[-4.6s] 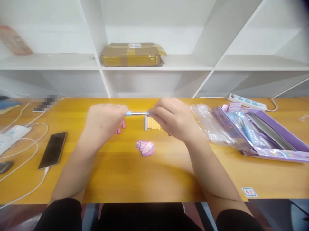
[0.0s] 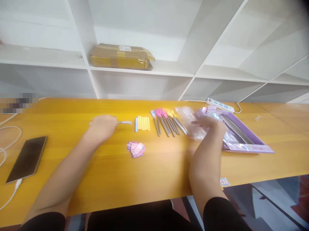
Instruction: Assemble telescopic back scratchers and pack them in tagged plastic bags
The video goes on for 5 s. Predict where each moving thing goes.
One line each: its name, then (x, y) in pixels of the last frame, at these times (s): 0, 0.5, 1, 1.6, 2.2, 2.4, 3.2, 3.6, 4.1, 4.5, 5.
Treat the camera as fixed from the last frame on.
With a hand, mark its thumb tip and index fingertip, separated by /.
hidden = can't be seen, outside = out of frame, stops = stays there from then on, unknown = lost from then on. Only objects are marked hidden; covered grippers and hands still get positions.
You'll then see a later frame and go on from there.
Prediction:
blue telescopic back scratcher: hidden hidden (130, 112) (129, 98) (141, 100) (180, 83) (152, 116) (152, 113) (153, 108) (149, 109) (133, 103)
clear plastic bag: (189, 121) (190, 121) (202, 95) (115, 85) (108, 111) (113, 126) (94, 103) (91, 95) (99, 92) (109, 102) (103, 95)
right hand: (192, 122)/(196, 124) (197, 119)/(199, 119) (202, 92)/(202, 84) (131, 114)/(128, 110) (139, 96)/(138, 101) (174, 81)/(165, 89) (150, 118)/(153, 127) (147, 114)/(149, 122) (149, 109)/(146, 113) (144, 112)/(142, 110) (149, 112)/(152, 115)

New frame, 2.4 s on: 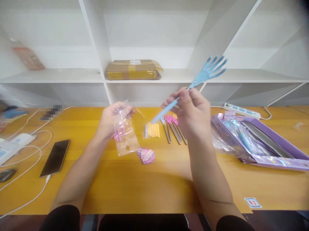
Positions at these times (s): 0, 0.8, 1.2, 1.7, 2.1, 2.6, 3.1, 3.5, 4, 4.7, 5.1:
blue telescopic back scratcher: (186, 92) (160, 123) (160, 120) (161, 115) (157, 116) (142, 111) (139, 107) (128, 111) (126, 109) (116, 107) (119, 105)
clear plastic bag: (125, 132) (109, 111) (107, 105) (114, 103) (122, 111) (117, 105) (116, 105) (104, 105) (107, 106) (113, 106) (120, 106)
left hand: (132, 107)/(130, 111) (109, 94)/(109, 100) (110, 95)/(111, 99) (114, 97)/(125, 102) (136, 111)/(135, 107) (125, 103)/(122, 100) (126, 103)/(126, 102) (137, 109)/(139, 110) (131, 105)/(133, 106) (144, 115)/(147, 117) (142, 117)/(144, 115)
right hand: (179, 91)/(172, 98) (158, 125)/(161, 133) (155, 121)/(157, 128) (157, 116)/(155, 120) (152, 119)/(151, 117) (157, 119)/(160, 121) (160, 115)/(164, 122) (147, 118)/(148, 123) (154, 113)/(155, 113) (143, 119)/(147, 115) (149, 137)/(143, 113)

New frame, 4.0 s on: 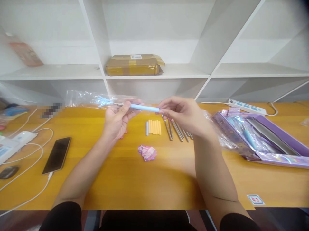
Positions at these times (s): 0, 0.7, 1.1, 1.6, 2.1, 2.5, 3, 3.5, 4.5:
blue telescopic back scratcher: (127, 105) (117, 104) (120, 101) (127, 104) (133, 103) (131, 100) (131, 97) (128, 96) (125, 99)
clear plastic bag: (106, 102) (113, 102) (120, 101) (128, 104) (130, 100) (128, 96) (128, 94) (122, 88) (117, 93)
left hand: (132, 101)/(134, 102) (145, 112)/(148, 114) (144, 114)/(145, 112) (141, 108)/(142, 109) (145, 114)/(146, 108) (152, 128)/(145, 101) (150, 129)/(151, 108) (148, 121)/(147, 101) (149, 123)/(147, 113)
right hand: (156, 110)/(158, 110) (145, 116)/(148, 112) (151, 135)/(145, 109) (156, 124)/(155, 127) (149, 122)/(149, 122) (148, 120)/(147, 118) (146, 122)/(146, 114) (147, 116)/(150, 117) (148, 113)/(155, 123)

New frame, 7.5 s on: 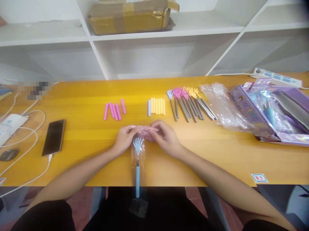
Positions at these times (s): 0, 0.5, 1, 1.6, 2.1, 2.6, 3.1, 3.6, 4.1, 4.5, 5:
blue telescopic back scratcher: (138, 167) (141, 172) (146, 173) (149, 174) (152, 171) (153, 171) (152, 172) (154, 173) (150, 175) (149, 177) (148, 179)
clear plastic bag: (138, 170) (141, 175) (146, 175) (149, 175) (150, 173) (151, 174) (151, 173) (152, 174) (149, 176) (148, 177) (147, 179)
pink paper tag: (146, 130) (145, 136) (150, 135) (163, 117) (155, 123) (153, 130) (151, 134) (153, 134) (149, 132) (148, 136) (149, 139)
left hand: (140, 126)/(140, 133) (141, 134)/(145, 135) (148, 143)/(149, 137) (148, 148)/(151, 127) (134, 132)/(149, 126) (135, 134)/(151, 126) (134, 134)/(149, 125) (139, 137)/(148, 122) (146, 143)/(145, 122) (146, 143)/(150, 130) (147, 142)/(150, 128)
right hand: (150, 132)/(151, 132) (148, 138)/(147, 139) (151, 135)/(149, 135) (157, 119)/(155, 122) (153, 126)/(153, 123) (153, 129)/(149, 127) (153, 132)/(146, 132) (150, 130)/(150, 120) (149, 135)/(148, 135) (149, 145)/(147, 142) (144, 145)/(142, 138)

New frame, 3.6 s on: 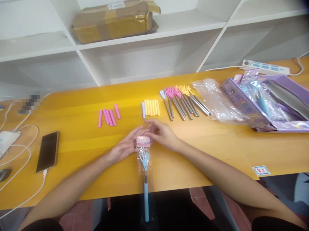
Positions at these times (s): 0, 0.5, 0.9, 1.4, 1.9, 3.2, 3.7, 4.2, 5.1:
blue telescopic back scratcher: (146, 184) (145, 185) (144, 186) (143, 189) (143, 191) outside (261, 96) (264, 104) (264, 104)
clear plastic bag: (146, 184) (145, 185) (144, 186) (143, 189) (143, 191) outside (260, 94) (263, 104) (263, 104)
pink paper tag: (143, 141) (140, 138) (141, 142) (143, 144) (142, 146) outside (257, 78) (260, 85) (260, 85)
blue telescopic back scratcher: (166, 105) (166, 105) (166, 105) (166, 105) (166, 105) (166, 105) (166, 105) (166, 105) (143, 105)
left hand: (134, 143)/(142, 126) (142, 148)/(140, 125) (142, 147)/(146, 134) (144, 147)/(146, 131) (143, 150)/(148, 135) (140, 149)/(146, 137) (141, 152)/(146, 144) (141, 154)/(147, 148) (141, 155)/(146, 150)
right hand: (145, 134)/(144, 124) (145, 140)/(143, 140) (146, 149)/(143, 146) (141, 150)/(138, 143) (144, 154)/(137, 149) outside (257, 91)/(268, 85) (171, 98)/(175, 101) (137, 110)/(143, 109)

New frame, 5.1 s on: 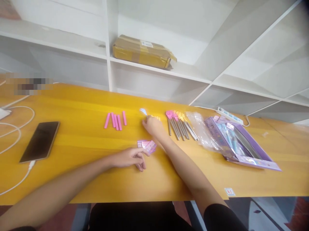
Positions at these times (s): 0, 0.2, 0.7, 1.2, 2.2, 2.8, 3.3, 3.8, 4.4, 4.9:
blue telescopic back scratcher: (149, 118) (149, 118) (145, 119) (151, 146) (167, 132) (166, 133) (169, 134) (168, 132) (161, 128) (159, 131)
light blue handle grip: hidden hidden (140, 119) (141, 145) (136, 137) (135, 137) (136, 139) (135, 138) (135, 128) (136, 129)
left hand: (146, 161)/(148, 158) (146, 161)/(148, 158) (143, 153)/(146, 154) (143, 145)/(142, 145) (137, 136)/(136, 137) (135, 135)/(135, 140) (139, 139)/(138, 140) (138, 137)/(136, 138) (128, 126)/(130, 127) (130, 129)/(131, 130)
right hand: (143, 120)/(148, 121) (145, 120)/(149, 120) (141, 124)/(143, 126) (140, 145)/(143, 148) (174, 125)/(170, 132) (171, 126)/(169, 132) (174, 127)/(171, 134) (177, 125)/(171, 131) (176, 123)/(175, 127) unknown

